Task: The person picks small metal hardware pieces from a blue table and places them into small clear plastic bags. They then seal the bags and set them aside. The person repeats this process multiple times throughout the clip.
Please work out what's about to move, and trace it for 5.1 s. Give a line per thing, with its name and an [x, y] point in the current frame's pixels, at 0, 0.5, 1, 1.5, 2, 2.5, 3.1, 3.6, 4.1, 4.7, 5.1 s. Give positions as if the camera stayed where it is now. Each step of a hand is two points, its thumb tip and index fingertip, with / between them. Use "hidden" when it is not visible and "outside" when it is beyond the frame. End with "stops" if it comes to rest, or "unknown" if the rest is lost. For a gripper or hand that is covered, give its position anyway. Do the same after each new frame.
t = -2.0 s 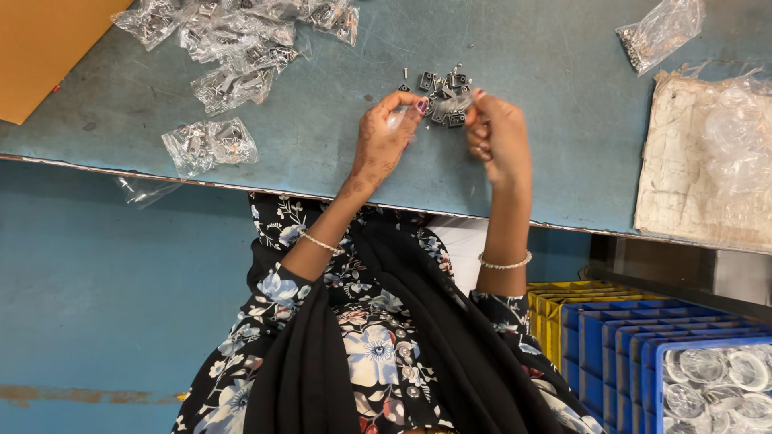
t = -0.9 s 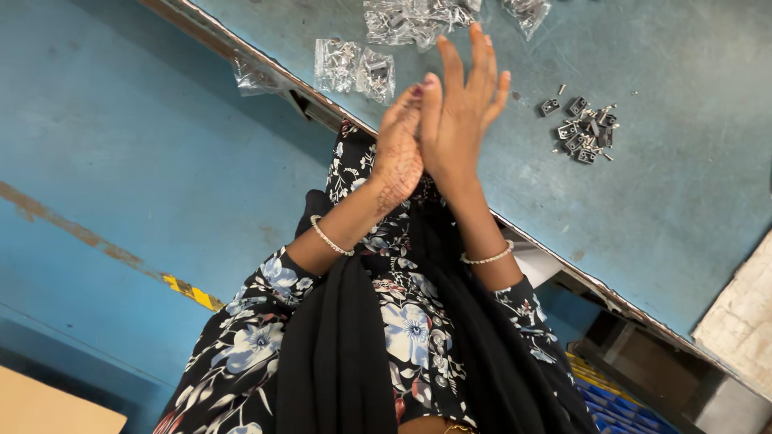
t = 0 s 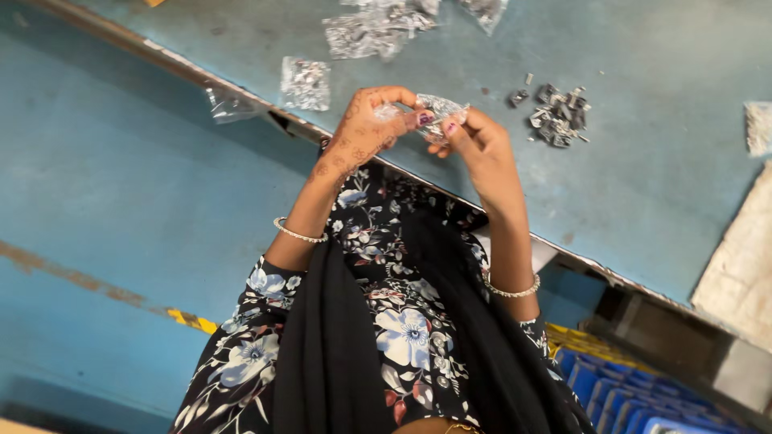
small empty clear plastic bag: [386, 113] [447, 126] [462, 130] [468, 142] [471, 134] [469, 150] [483, 146] [469, 142] [468, 161] [466, 167] [473, 161]
small clear bag of metal hardware: [440, 118] [488, 143] [494, 158] [496, 158] [492, 171] [498, 169] [509, 174] [507, 157] [497, 190] [500, 192] [507, 184]
left hand: [424, 114]/[423, 109] [482, 140]/[485, 128] [493, 148]/[489, 145] [495, 154]/[492, 148] [495, 143]/[488, 156] [501, 160]/[503, 157] [508, 156]/[502, 167] [505, 146]/[504, 148] [497, 172]/[489, 170] [488, 176]/[482, 192] [502, 166]/[494, 180]
right hand: [448, 124]/[439, 130] [504, 144]/[502, 145] [509, 162]/[511, 159] [510, 153]/[514, 149] [510, 155]/[512, 149] [517, 162]/[516, 158] [533, 170]/[533, 171] [538, 166]/[539, 160] [507, 182]/[506, 180] [521, 190]/[519, 188] [524, 178]/[524, 175]

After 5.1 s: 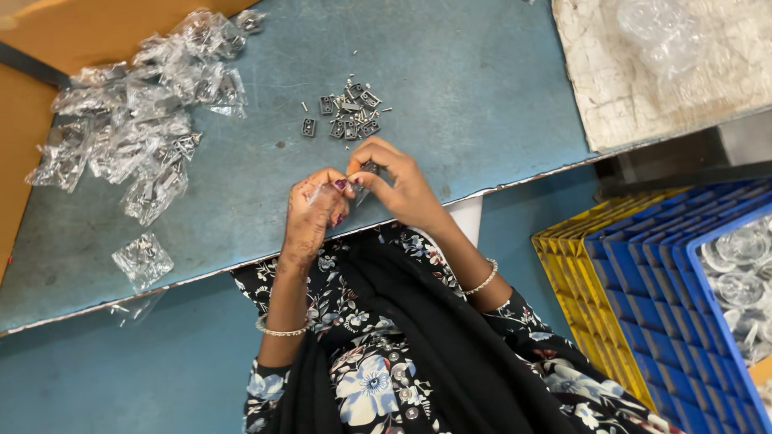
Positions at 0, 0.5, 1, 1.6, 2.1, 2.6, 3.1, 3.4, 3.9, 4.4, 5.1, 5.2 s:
small empty clear plastic bag: [314, 194] [315, 194] [304, 186] [312, 164] [314, 182] [298, 156] [300, 130] [309, 133] [328, 78] [329, 68] [328, 67] [317, 69]
small clear bag of metal hardware: [363, 184] [359, 183] [332, 185] [334, 157] [335, 157] [397, 89] [394, 51] [371, 65] [360, 71] [361, 64] [363, 62] [361, 52]
left hand: [341, 178]/[347, 192] [342, 183]/[342, 183] [324, 180]/[330, 181] [321, 150]/[316, 146] [321, 155]/[310, 154] [313, 127]/[312, 125] [313, 109]/[309, 107] [319, 114]/[312, 98] [345, 69]/[342, 61] [346, 61]/[345, 61] [349, 58]/[342, 54] [341, 54]/[332, 45]
right hand: [355, 179]/[355, 175] [354, 180]/[354, 172] [322, 190]/[319, 186] [333, 132]/[331, 132] [340, 131]/[337, 122] [401, 63]/[397, 62] [403, 51]/[398, 37] [377, 59]/[375, 47] [374, 64]/[366, 51] [371, 55]/[374, 54] [374, 59]/[367, 47] [376, 49]/[371, 46]

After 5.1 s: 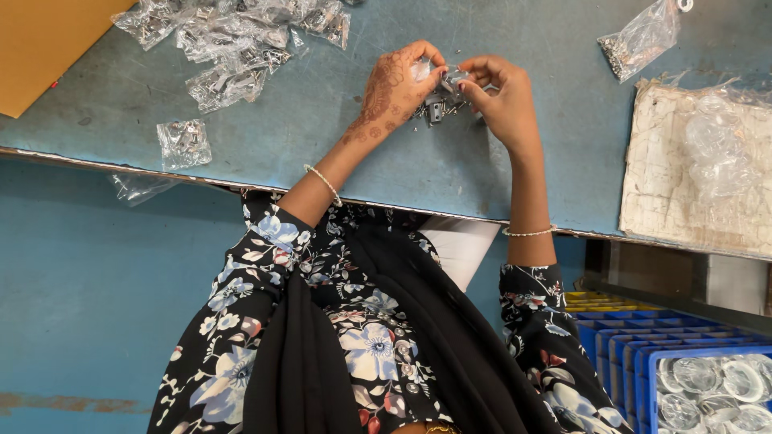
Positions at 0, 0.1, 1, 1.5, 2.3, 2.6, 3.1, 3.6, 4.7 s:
small empty clear plastic bag: [420, 70] [411, 67] hidden hidden [378, 164] hidden hidden hidden [195, 193]
small clear bag of metal hardware: hidden hidden hidden [329, 0] [387, 190] [392, 152] [423, 123] [422, 123] [359, 156]
clear zip bag with red stripe: hidden hidden hidden hidden hidden hidden hidden [209, 152] [284, 151]
left hand: [443, 71]/[437, 65] [440, 64]/[435, 53] [262, 56]/[274, 46] [249, 47]/[286, 94] [397, 168]/[393, 166] [309, 137]/[311, 132] [205, 146]/[196, 145] [194, 143]/[191, 143] [225, 170]/[233, 175]
right hand: [463, 82]/[461, 69] [468, 74]/[464, 70] [326, 30]/[322, 11] [361, 2]/outside [413, 157]/[413, 152] [416, 126]/[417, 127] [443, 94]/[444, 96] [443, 94]/[445, 97] [343, 159]/[339, 152]

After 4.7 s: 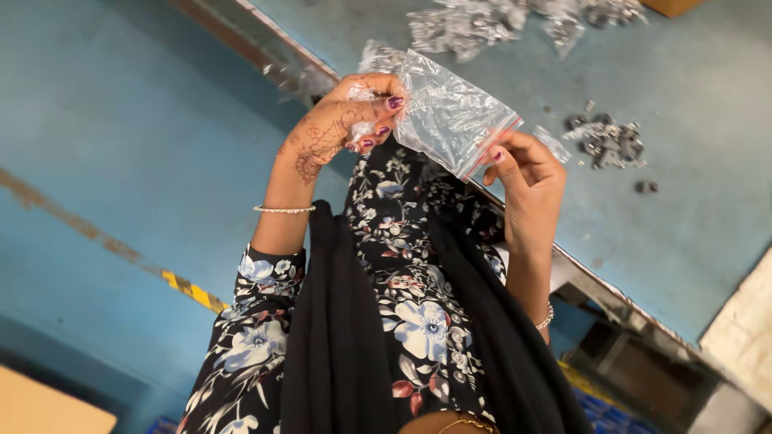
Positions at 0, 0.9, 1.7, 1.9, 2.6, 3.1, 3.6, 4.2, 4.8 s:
small empty clear plastic bag: [359, 111] [506, 142] [521, 123] [520, 133] [517, 137] [541, 165] [537, 132] hidden hidden
clear zip bag with red stripe: [452, 115] [523, 121] [580, 84] [574, 95] [560, 101] [520, 84] [499, 91] [496, 131] [492, 119]
left hand: [399, 105]/[397, 112] [526, 144]/[517, 137] [524, 90]/[554, 97] [527, 97]/[558, 99] [522, 102]/[535, 103] [500, 97]/[500, 93] [523, 122]/[522, 105] [535, 167]/[542, 156] [526, 150]/[526, 138]
right hand: [496, 149]/[491, 141] [552, 162]/[550, 151] [499, 157]/[532, 124] [514, 145]/[537, 125] [517, 157]/[529, 136] [546, 180]/[552, 161] [540, 154]/[552, 134] [534, 162]/[533, 140] [526, 160]/[536, 141]

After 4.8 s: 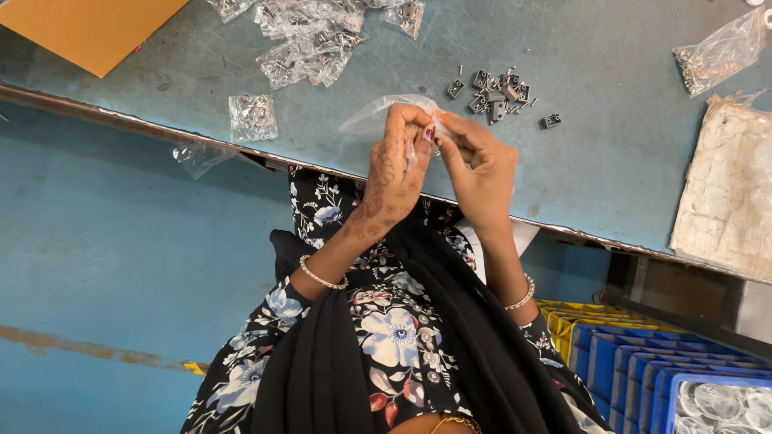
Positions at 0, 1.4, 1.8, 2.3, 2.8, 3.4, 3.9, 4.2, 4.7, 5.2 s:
small clear bag of metal hardware: [429, 139] [429, 139] [429, 139] [429, 139] [429, 139] [429, 139] [425, 133] [449, 136] [453, 150] [418, 124]
clear zip bag with red stripe: [388, 116] [449, 90] [422, 108] [455, 106] [419, 25] hidden hidden hidden hidden hidden
left hand: [430, 131]/[425, 121] [413, 114]/[422, 104] [406, 113]/[407, 104] [449, 155]/[448, 152] [400, 64]/[395, 58] [399, 40]/[392, 25] [415, 65]/[409, 46] [434, 127]/[437, 117] [437, 152]/[438, 149] [402, 97]/[408, 101]
right hand: [438, 139]/[441, 119] [411, 155]/[424, 136] [449, 156]/[455, 144] [459, 127]/[498, 117] [469, 142]/[510, 90] [490, 153]/[511, 123] [437, 129]/[448, 118] [456, 129]/[456, 125] [451, 157]/[450, 147] [512, 148]/[512, 142]

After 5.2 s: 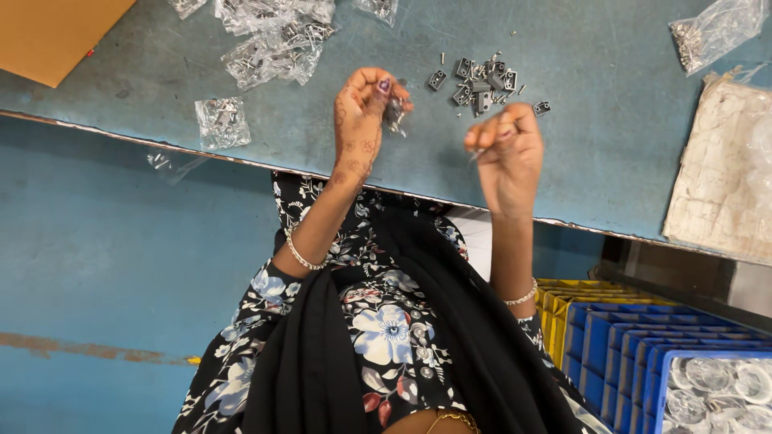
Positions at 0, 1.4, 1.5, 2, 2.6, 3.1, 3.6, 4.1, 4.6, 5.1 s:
small clear bag of metal hardware: [222, 123] [222, 123] [222, 123] [222, 123] [222, 123] [258, 112] [379, 128] [414, 147] [441, 158] [443, 182]
small clear bag of metal hardware: [394, 111] [491, 30] [500, 22] hidden hidden hidden [291, 127] hidden hidden hidden
left hand: [384, 78]/[391, 81] [452, 63]/[452, 24] [450, 54]/[449, 19] [405, 38]/[425, 14] [228, 103]/[239, 105] [202, 96]/[212, 86] [369, 118]/[367, 117] [408, 130]/[407, 127] [430, 137]/[425, 135] [435, 144]/[434, 157]
right hand: [500, 129]/[501, 123] [508, 34]/[511, 35] [519, 28]/[521, 29] [427, 60]/[412, 41] [254, 126]/[244, 60] [279, 117]/[277, 113] [393, 108]/[389, 97] [420, 126]/[424, 117] [444, 133]/[447, 125] [447, 151]/[450, 142]

